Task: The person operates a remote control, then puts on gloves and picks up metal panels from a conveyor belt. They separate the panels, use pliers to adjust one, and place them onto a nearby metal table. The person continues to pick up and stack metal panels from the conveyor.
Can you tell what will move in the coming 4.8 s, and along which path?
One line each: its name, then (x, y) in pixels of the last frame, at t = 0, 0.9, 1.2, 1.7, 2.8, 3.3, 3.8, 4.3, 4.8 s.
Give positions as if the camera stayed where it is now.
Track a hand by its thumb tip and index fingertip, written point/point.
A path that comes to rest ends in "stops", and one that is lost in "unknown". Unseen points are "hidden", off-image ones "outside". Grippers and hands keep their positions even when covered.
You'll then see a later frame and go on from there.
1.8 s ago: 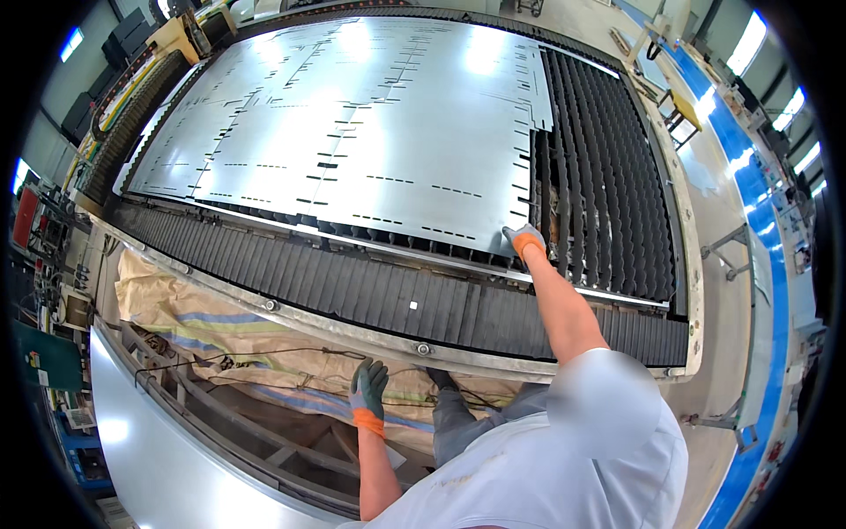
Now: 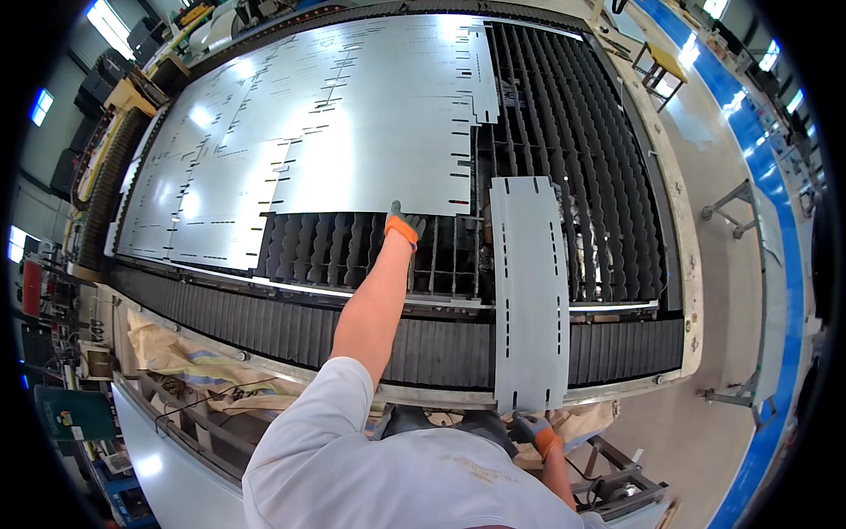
long metal panel with dashed slots: (530, 291) (525, 252) hidden hidden hidden hidden hidden hidden hidden
long metal panel with notched ends: (373, 192) (459, 251) (538, 291) (539, 302) (499, 308) (499, 308) (499, 308) (499, 308) hidden
long metal panel with notched ends: (379, 152) (379, 152) (379, 152) (379, 152) (397, 152) (401, 159) (412, 158) (495, 240) (542, 289)
left hand: (406, 209)/(419, 208) (459, 318)/(463, 310) (512, 338)/(503, 332) (505, 338)/(503, 344) (359, 253)/(344, 235) (358, 256)/(346, 236) (359, 263)/(344, 237) (361, 257)/(345, 235) (351, 236)/(332, 215)
right hand: (518, 418)/(510, 427) (516, 361)/(510, 346) (530, 399)/(526, 385) (570, 370)/(586, 371) (470, 163)/(488, 163) (470, 151)/(492, 152) (469, 149)/(469, 156) (492, 347)/(523, 327) (448, 419)/(449, 426)

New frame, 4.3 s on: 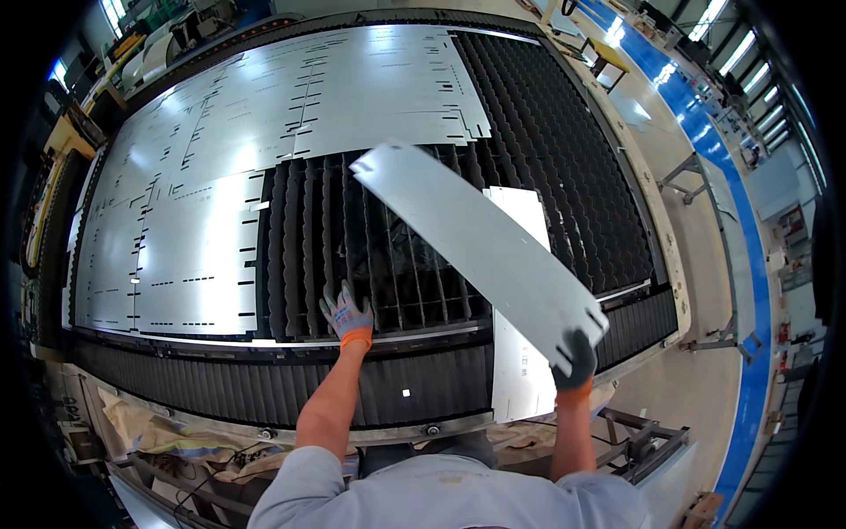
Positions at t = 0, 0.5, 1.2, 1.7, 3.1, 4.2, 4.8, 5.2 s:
long metal panel with notched ends: (486, 249) (536, 285) (536, 285) (536, 285) hidden hidden hidden hidden
long metal panel with notched ends: (381, 135) (381, 135) (373, 130) (371, 130) (526, 312) (505, 286) (495, 239) (495, 239)
left hand: (368, 302)/(342, 281) (350, 281)/(321, 261) (345, 287)/(322, 266) (349, 293)/(321, 267) (364, 308)/(350, 293) (344, 292)/(317, 270) stops
right hand: (550, 358)/(573, 331) (511, 433)/(511, 438) (403, 138)/(395, 149) (398, 131)/(398, 138) (537, 300)/(553, 293) (501, 240)/(494, 239) (490, 131)/(497, 141) (496, 126)/(499, 135)

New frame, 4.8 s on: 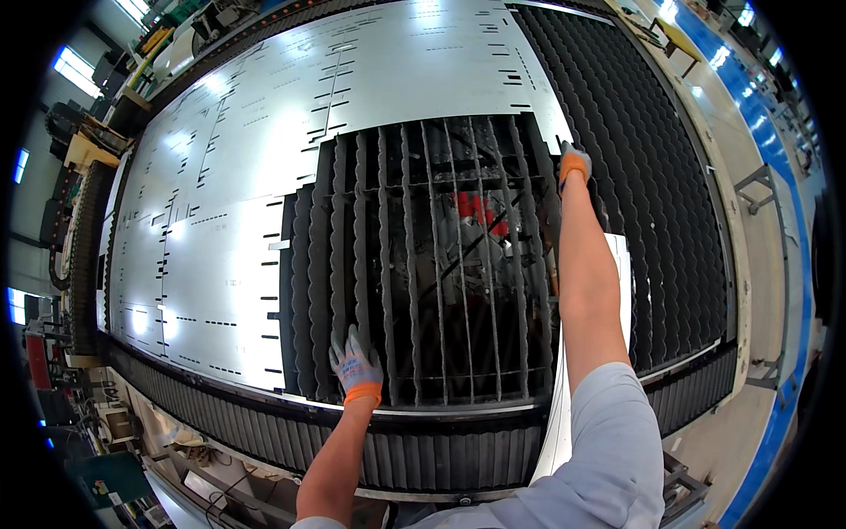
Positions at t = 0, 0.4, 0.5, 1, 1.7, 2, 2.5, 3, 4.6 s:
narrow slotted metal panel: (542, 79) (541, 80) (526, 82) (533, 86) (529, 73) (529, 81) (534, 74) (532, 81) (549, 149)
wide sheet of joined metal panels: (426, 82) (426, 82) (426, 82) (421, 85) (412, 78) (412, 82) (420, 73) (413, 78) (431, 113)
right hand: (560, 140)/(567, 152) (566, 132)/(569, 143) (559, 131)/(561, 138) (560, 141)/(557, 142) (556, 111)/(554, 110) (551, 124)/(553, 118) (558, 116)/(559, 112) (555, 119)/(555, 112) (537, 200)/(535, 200)

